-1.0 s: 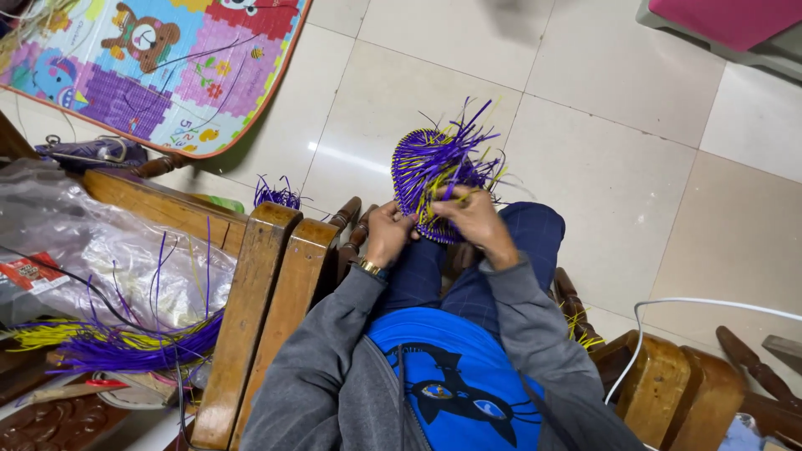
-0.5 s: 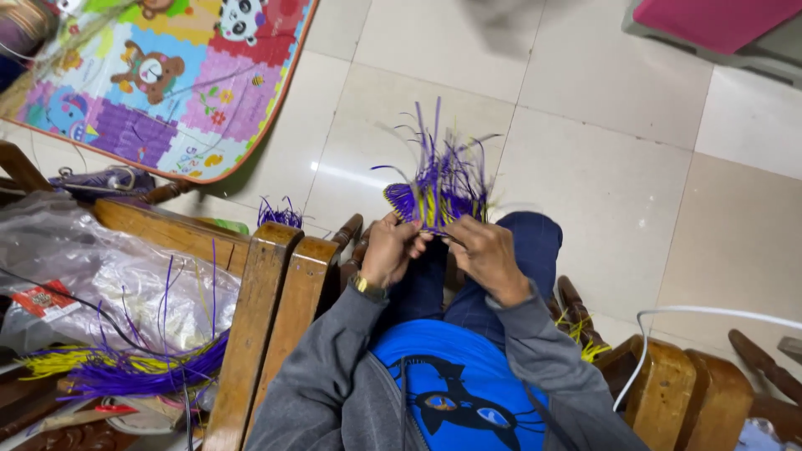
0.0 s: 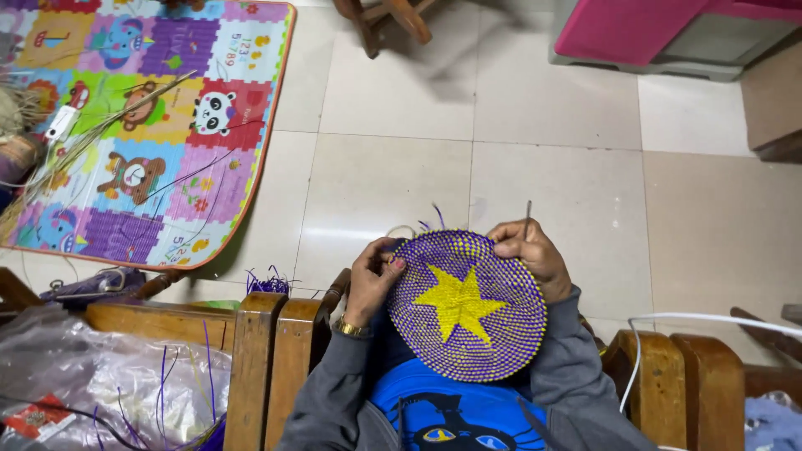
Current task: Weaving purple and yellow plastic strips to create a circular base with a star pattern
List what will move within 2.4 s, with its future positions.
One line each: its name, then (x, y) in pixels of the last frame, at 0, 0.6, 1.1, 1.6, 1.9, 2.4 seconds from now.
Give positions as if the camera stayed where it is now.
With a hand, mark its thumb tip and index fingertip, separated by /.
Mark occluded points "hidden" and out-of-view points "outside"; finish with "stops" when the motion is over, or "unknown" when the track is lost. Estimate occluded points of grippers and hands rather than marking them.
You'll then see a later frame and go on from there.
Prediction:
purple and yellow woven disc with star pattern: (465, 303) (467, 288) (467, 290) (475, 284) (471, 267) (451, 237)
thin metal weaving needle: (528, 219) (544, 220) (540, 226) (560, 229) (560, 235) hidden
left hand: (406, 260)/(395, 239) (413, 259)/(425, 259) (433, 221)/(433, 217) (407, 229)/(401, 236) (431, 232)/(436, 243) (420, 233)/(427, 231)
right hand: (491, 252)/(484, 251) (505, 250)/(498, 237) (505, 264)/(495, 246) (522, 258)/(514, 242) (516, 259)/(512, 243) (490, 270)/(481, 266)

